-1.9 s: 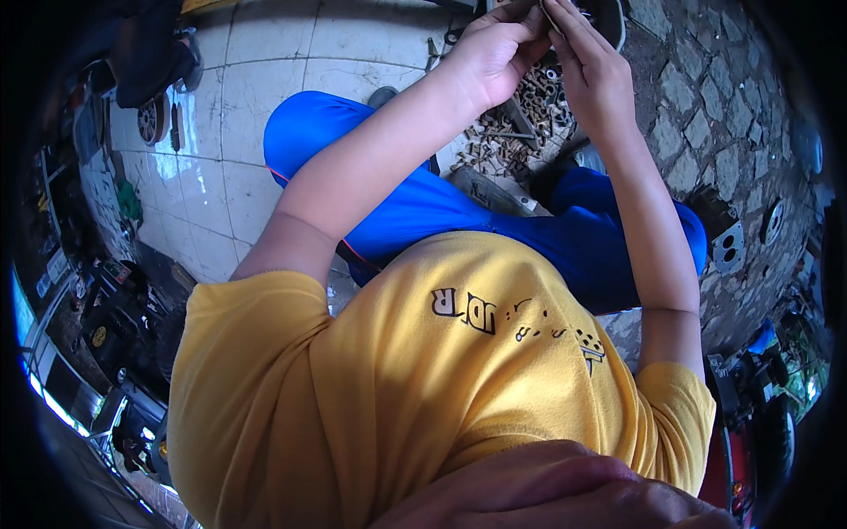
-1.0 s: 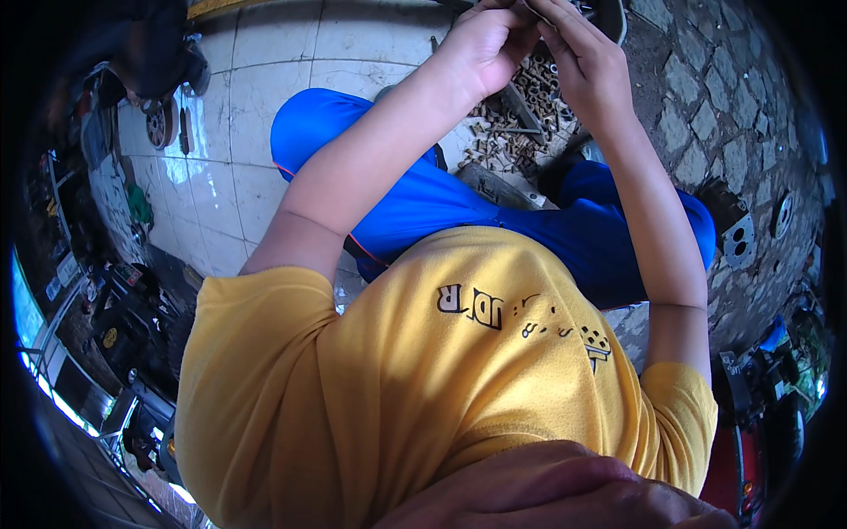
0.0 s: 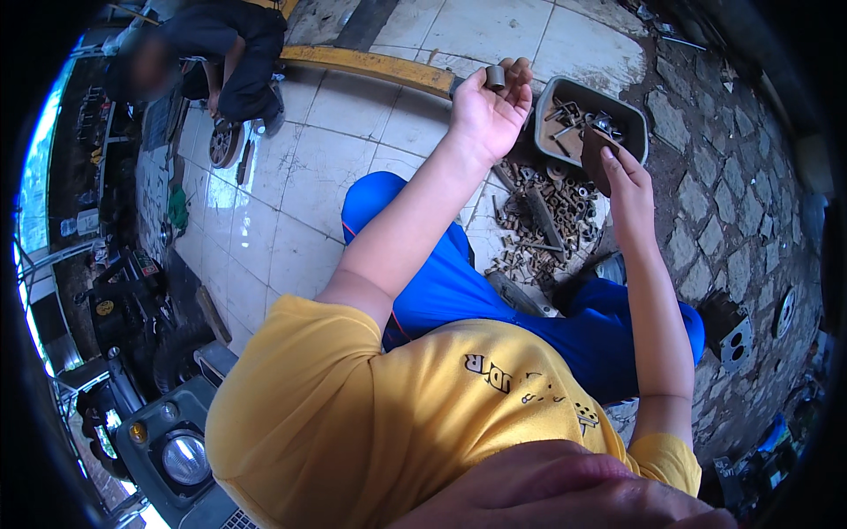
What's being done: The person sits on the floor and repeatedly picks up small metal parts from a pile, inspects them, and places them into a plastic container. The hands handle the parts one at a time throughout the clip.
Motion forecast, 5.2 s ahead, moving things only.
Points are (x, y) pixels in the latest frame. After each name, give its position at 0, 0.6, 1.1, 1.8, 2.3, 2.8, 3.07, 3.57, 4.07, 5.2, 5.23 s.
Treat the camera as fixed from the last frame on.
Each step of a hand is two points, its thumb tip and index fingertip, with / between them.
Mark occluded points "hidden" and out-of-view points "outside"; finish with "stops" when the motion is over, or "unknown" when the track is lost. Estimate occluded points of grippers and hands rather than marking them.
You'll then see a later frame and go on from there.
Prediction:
small cylindrical metal bushing part: (495, 77) (490, 68) (512, 93) (585, 139) (556, 111) (477, 61) (483, 57) (508, 61) (586, 120) (574, 111) (570, 108)
brown sandpaper piece: (597, 157) (600, 161) (594, 163) (597, 173) (609, 158) (620, 168) (619, 170) (619, 170) (619, 151) (614, 162) (615, 163)
left hand: (484, 71)/(510, 64) (472, 57)/(501, 45) (483, 59)/(512, 51) (595, 148)/(606, 121) (542, 90)/(561, 108) (474, 41)/(484, 53) (472, 39)/(486, 57) (485, 42)/(502, 58) (588, 132)/(581, 107) (576, 113)/(582, 104) (570, 100)/(579, 95)
right hand: (606, 150)/(595, 137) (612, 152)/(598, 140) (606, 151)/(590, 142) (619, 149)/(602, 134) (630, 149)/(614, 134) (651, 159)/(630, 141) (648, 161)/(629, 145) (644, 158)/(624, 143) (632, 154)/(626, 126) (624, 166)/(619, 141) (624, 166)/(619, 142)

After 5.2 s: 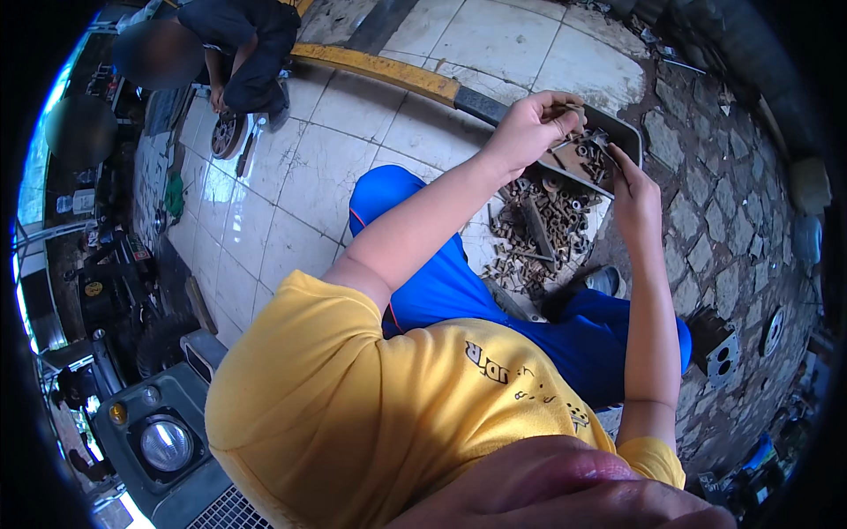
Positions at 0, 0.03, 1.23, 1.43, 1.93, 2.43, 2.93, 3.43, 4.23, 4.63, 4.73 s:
small cylindrical metal bushing part: (572, 115) (568, 112) (509, 69) (512, 66) (555, 87) (580, 127) (578, 141) (580, 139) hidden hidden hidden
brown sandpaper piece: (607, 165) (609, 167) (596, 166) (595, 167) (594, 166) (626, 150) (595, 150) (603, 156) (591, 170) hidden hidden
left hand: (574, 117)/(579, 109) (569, 104)/(577, 101) (493, 57)/(505, 65) (494, 50)/(509, 59) (545, 79)/(547, 74) (580, 136)/(579, 117) (584, 140)/(590, 140) (575, 135)/(579, 133) (565, 129)/(571, 131) (564, 118)/(569, 121) (563, 118)/(569, 120)
right hand: (617, 170)/(613, 147) (617, 170)/(613, 147) (607, 165)/(600, 146) (606, 165)/(599, 146) (607, 163)/(595, 142) (650, 154)/(638, 134) (608, 164)/(607, 131) (612, 159)/(607, 133) (613, 154)/(603, 126) (628, 145)/(622, 118) (632, 141)/(631, 107)

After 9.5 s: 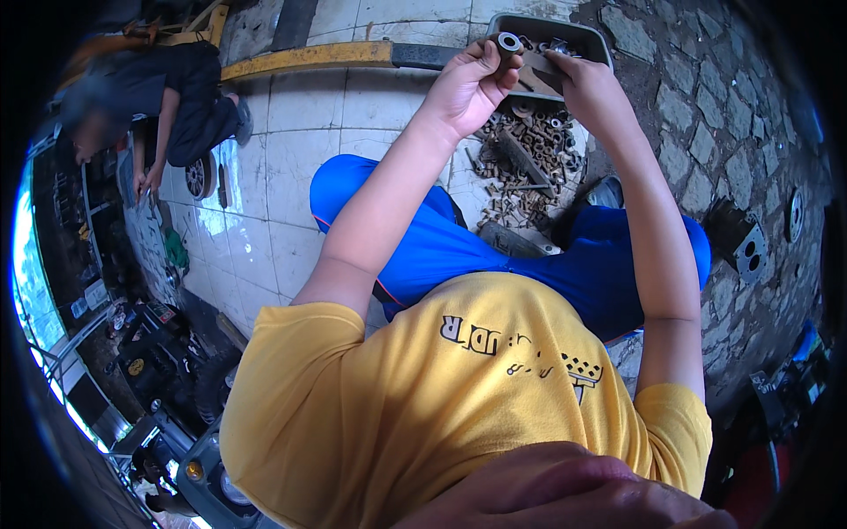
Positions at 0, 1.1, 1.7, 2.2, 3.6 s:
small cylindrical metal bushing part: (508, 46) (480, 35) (510, 58) (506, 75) (537, 85)
brown sandpaper piece: (545, 70) (554, 51) (533, 85) (549, 74) (553, 98)
left hand: (488, 45)/(501, 46) (496, 40)/(474, 20) (510, 53)/(500, 42) (499, 70)/(506, 70) (545, 93)/(542, 79)
right hand: (569, 78)/(550, 51) (576, 66)/(558, 37) (552, 81)/(534, 55) (567, 77)/(556, 53) (560, 76)/(544, 69)

